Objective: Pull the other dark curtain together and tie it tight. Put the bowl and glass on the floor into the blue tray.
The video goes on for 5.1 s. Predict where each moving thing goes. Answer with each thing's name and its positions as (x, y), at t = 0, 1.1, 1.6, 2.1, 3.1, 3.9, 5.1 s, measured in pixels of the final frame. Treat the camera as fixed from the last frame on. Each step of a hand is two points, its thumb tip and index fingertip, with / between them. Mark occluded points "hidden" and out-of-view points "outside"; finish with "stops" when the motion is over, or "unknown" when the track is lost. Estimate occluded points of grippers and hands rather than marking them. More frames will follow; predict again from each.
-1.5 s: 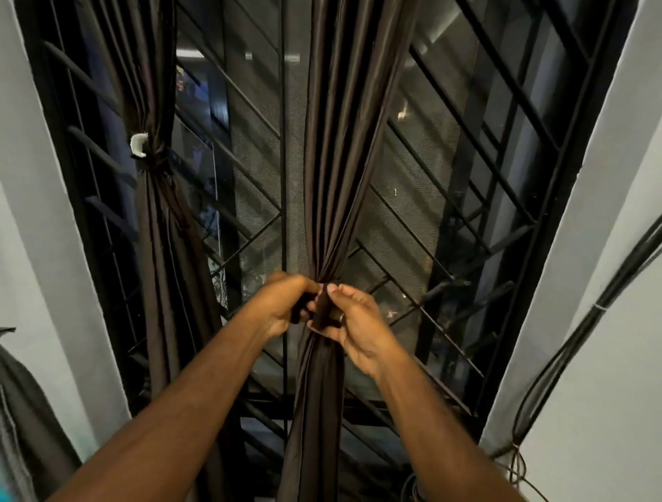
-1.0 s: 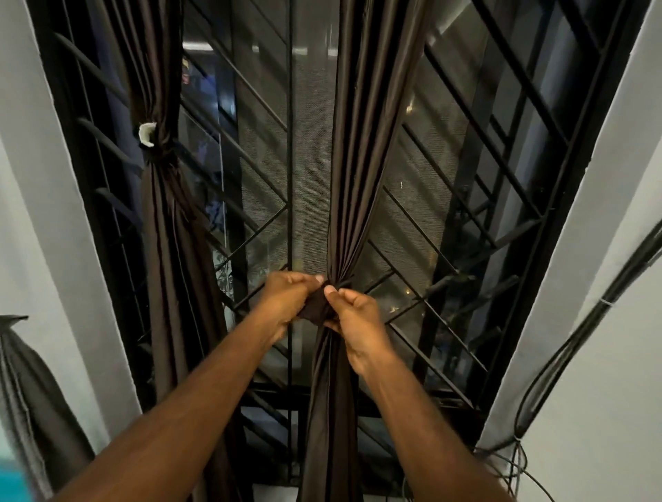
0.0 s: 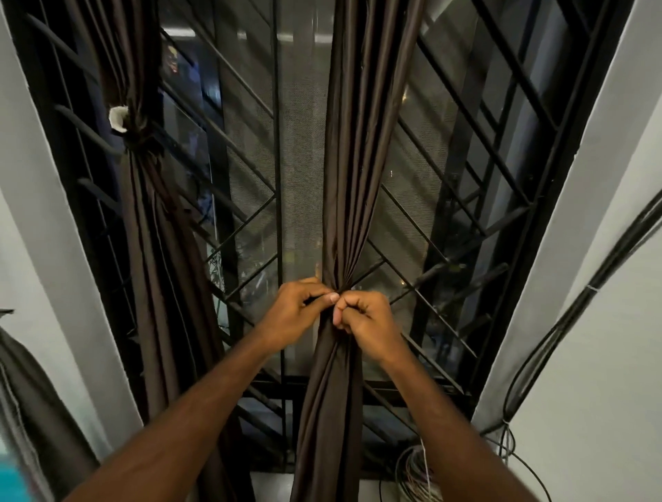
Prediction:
dark brown curtain: (340, 274) (343, 257) (350, 250) (355, 257) (344, 273) outside outside
dark fabric curtain tie: (336, 304) (335, 284) (336, 286) (350, 292) (342, 282) (367, 271) hidden
left hand: (334, 295)/(341, 306) (340, 293)/(336, 293) (351, 288)/(345, 281) (352, 297)/(353, 303) (326, 247)/(331, 261) (272, 383)/(270, 408) unknown
right hand: (342, 315)/(333, 321) (343, 288)/(344, 285) (350, 289)/(352, 292) (364, 295)/(364, 290) (347, 304)/(355, 329) (307, 401)/(319, 425) unknown

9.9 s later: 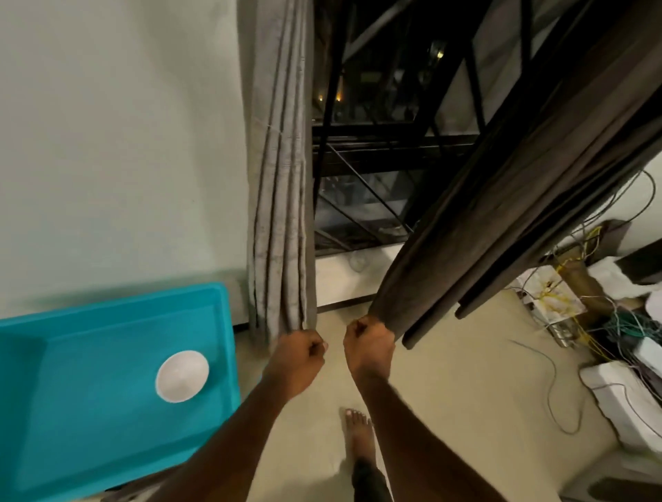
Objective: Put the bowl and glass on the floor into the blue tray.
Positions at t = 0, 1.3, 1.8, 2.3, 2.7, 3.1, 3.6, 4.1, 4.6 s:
clear patterned glass: (309, 271) (309, 271) (326, 284) (349, 300) (237, 383) outside (6, 417) (43, 405) (51, 404)
clear patterned glass: (360, 260) (360, 260) (369, 268) (380, 279) (327, 345) (136, 410) (112, 394) (113, 389) (120, 389)

